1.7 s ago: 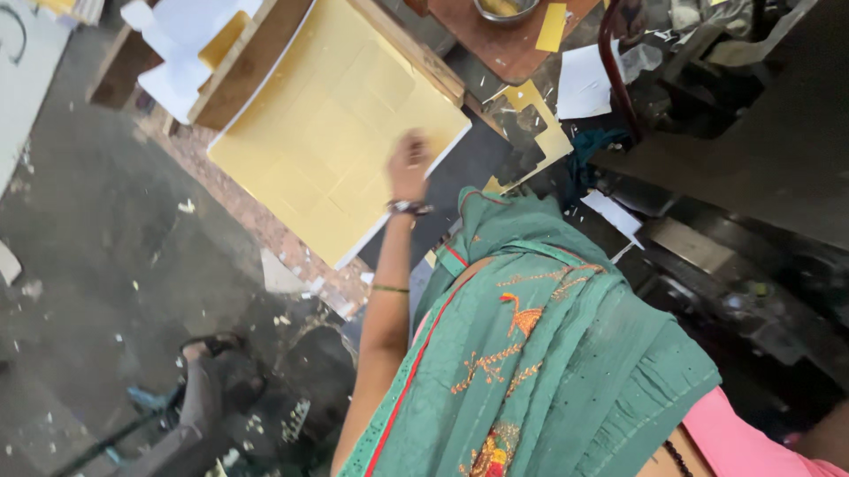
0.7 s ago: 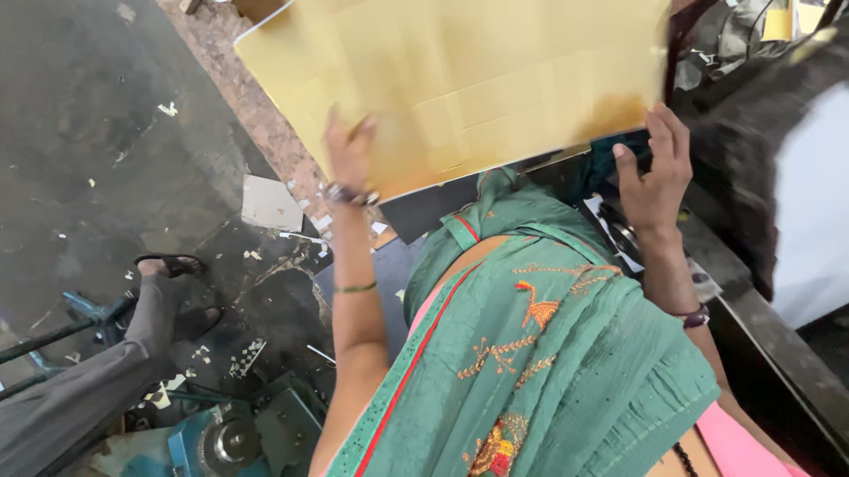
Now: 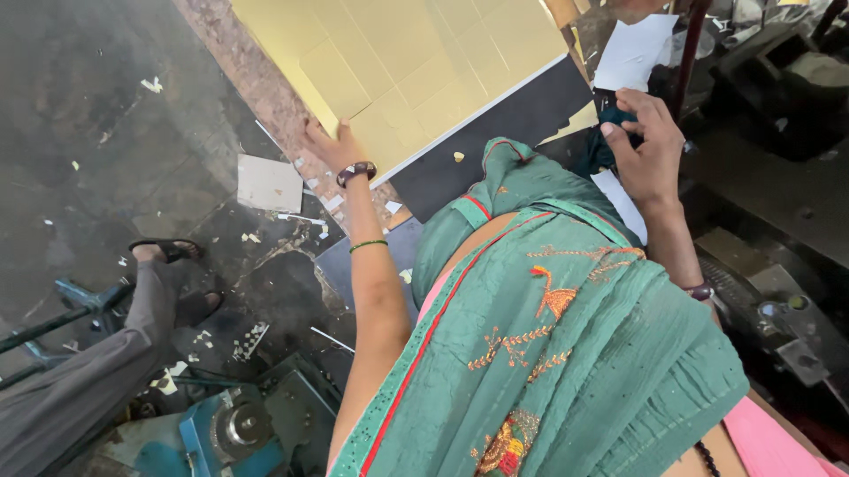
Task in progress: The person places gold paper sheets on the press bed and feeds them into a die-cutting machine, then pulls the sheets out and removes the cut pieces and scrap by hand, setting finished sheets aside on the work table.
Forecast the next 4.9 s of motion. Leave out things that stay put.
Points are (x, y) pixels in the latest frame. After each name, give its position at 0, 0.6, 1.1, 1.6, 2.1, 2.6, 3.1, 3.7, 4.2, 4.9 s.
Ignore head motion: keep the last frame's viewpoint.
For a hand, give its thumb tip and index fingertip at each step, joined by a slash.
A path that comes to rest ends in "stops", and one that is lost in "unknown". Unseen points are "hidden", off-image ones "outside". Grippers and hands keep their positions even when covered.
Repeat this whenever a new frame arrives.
gold paper sheet: (398, 46) (403, 19) (413, 35) (413, 35) (413, 35) (413, 35) (413, 35) (413, 35) hidden hidden
gold paper sheet: hidden hidden outside outside outside outside outside (635, 11) (401, 42) (425, 12)
left hand: (343, 120)/(313, 114) (340, 107)/(299, 97) (363, 111)/(341, 111) (457, 67)/(461, 36) (590, 120)/(600, 97) (619, 121)/(626, 99) (668, 111)/(673, 92) (474, 65)/(459, 41) (345, 134)/(324, 125) (430, 79)/(401, 47)
right hand: (606, 129)/(619, 93) (640, 129)/(651, 111) (663, 143)/(666, 120) (655, 143)/(661, 122) (694, 151)/(693, 147) unknown

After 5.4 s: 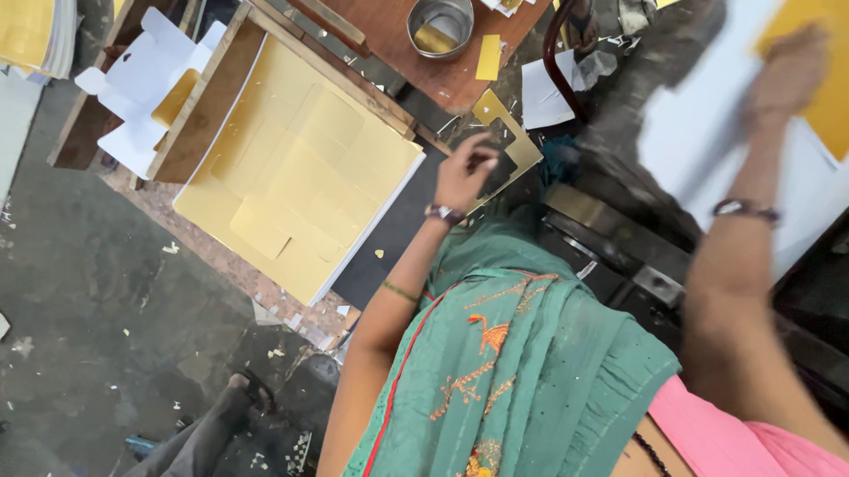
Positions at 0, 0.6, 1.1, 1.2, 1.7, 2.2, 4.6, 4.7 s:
gold paper sheet: (816, 60) (330, 175) (305, 191) (304, 194) (308, 188) (303, 183) (307, 157) (307, 157)
gold paper sheet: hidden hidden hidden hidden hidden hidden (665, 55) (626, 54)
left hand: (493, 161)/(488, 133) (278, 233)/(266, 223) (275, 252)/(262, 249) (274, 252)/(258, 248) (274, 250)/(262, 250) (274, 245)/(256, 244) (555, 101)/(542, 76) (511, 97)/(497, 76)
right hand: (722, 48)/(762, 20) (477, 196)/(476, 165) (439, 203)/(433, 178) (441, 203)/(436, 178) (437, 207)/(431, 184) (440, 217)/(435, 192) (600, 116)/(629, 75) (544, 156)/(561, 114)

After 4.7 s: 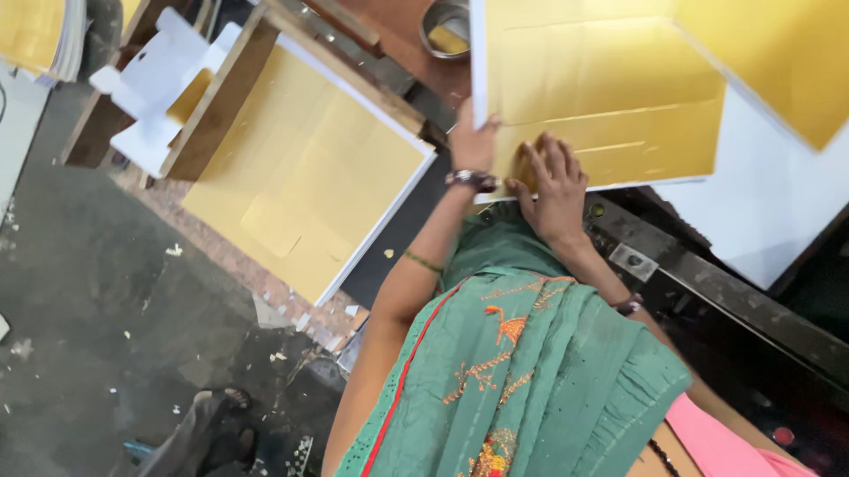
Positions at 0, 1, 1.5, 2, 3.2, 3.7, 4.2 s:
gold paper sheet: (597, 86) (302, 179) (305, 180) (305, 180) hidden hidden hidden
gold paper sheet: (776, 53) hidden hidden (683, 42) (308, 192) (300, 181) (300, 181)
left hand: (497, 120)/(484, 100) (276, 252)/(252, 247) (296, 219)/(272, 212) (516, 138)/(504, 110) (290, 250)/(261, 250) (284, 236)/(248, 234) (476, 150)/(466, 123)
right hand: (526, 175)/(541, 138) (503, 190)/(503, 169) unknown

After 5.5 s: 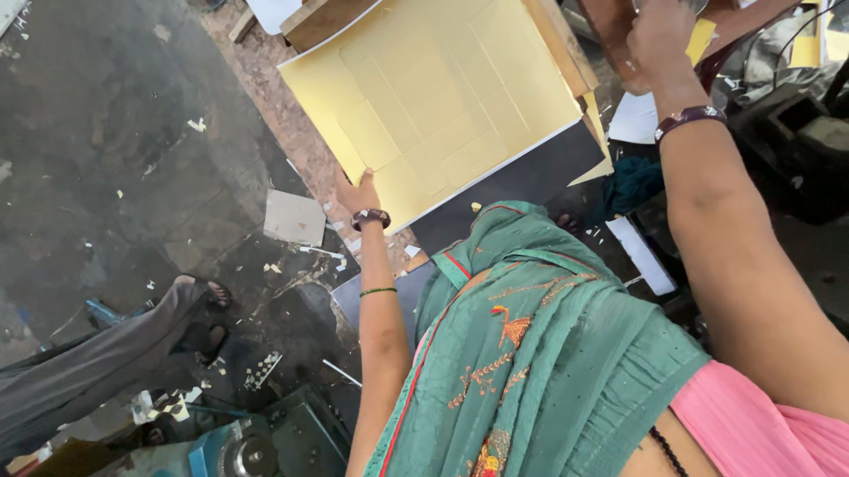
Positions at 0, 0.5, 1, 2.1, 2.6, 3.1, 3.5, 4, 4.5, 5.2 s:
gold paper sheet: (431, 95) (492, 100) (492, 100) hidden hidden hidden hidden hidden hidden hidden
gold paper sheet: hidden hidden outside (432, 129) (418, 103) (418, 103) (418, 103) hidden hidden hidden
gold paper sheet: hidden hidden hidden hidden hidden outside (726, 109) (430, 114) (436, 118) (425, 118)
left hand: (368, 166)/(341, 154) (409, 145)/(387, 128) (706, 139)/(704, 101) (371, 173)/(341, 160) (374, 159)/(342, 140) (642, 151)/(647, 121) (570, 109)/(556, 78) (368, 179)/(349, 165) (379, 168)/(339, 167) (375, 175)/(361, 170)

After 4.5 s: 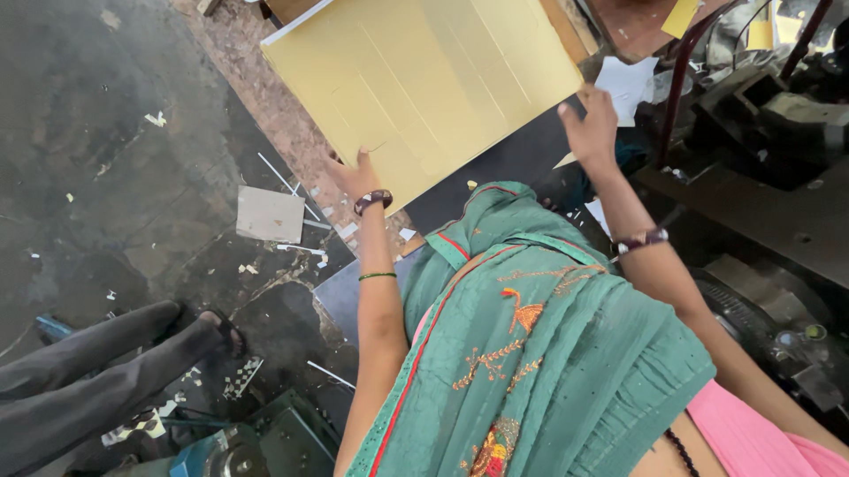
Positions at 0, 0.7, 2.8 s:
left hand: (362, 143)/(320, 143) (359, 151)/(342, 147) (679, 134)/(685, 119)
right hand: (558, 98)/(576, 78) (530, 90)/(555, 67) outside

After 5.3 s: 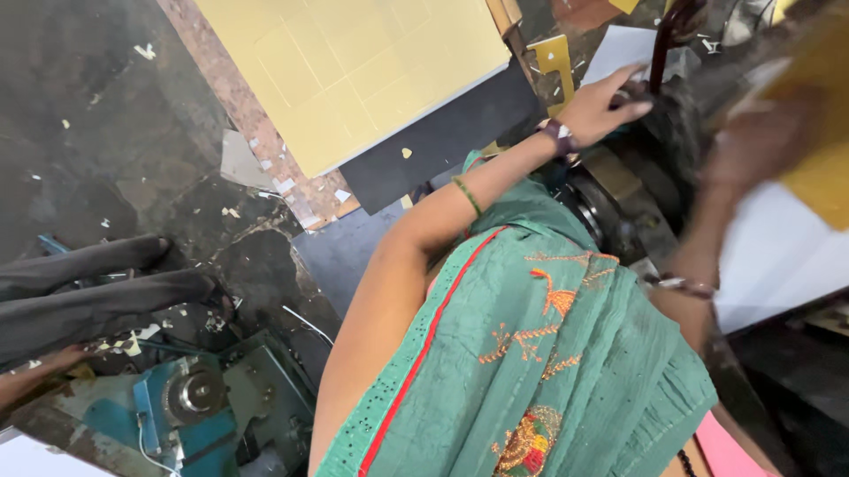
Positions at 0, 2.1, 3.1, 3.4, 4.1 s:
gold paper sheet: (809, 113) (351, 21) hidden hidden hidden
gold paper sheet: hidden outside (361, 34) (367, 32) (359, 19)
left hand: (653, 99)/(652, 49) (554, 97)/(559, 68) (304, 110)/(280, 91) (306, 111)/(262, 93) (353, 94)/(305, 56)
right hand: (703, 104)/(744, 78) (831, 107)/outside (517, 145)/(527, 111) (518, 155)/(530, 128) (525, 117)/(536, 92)

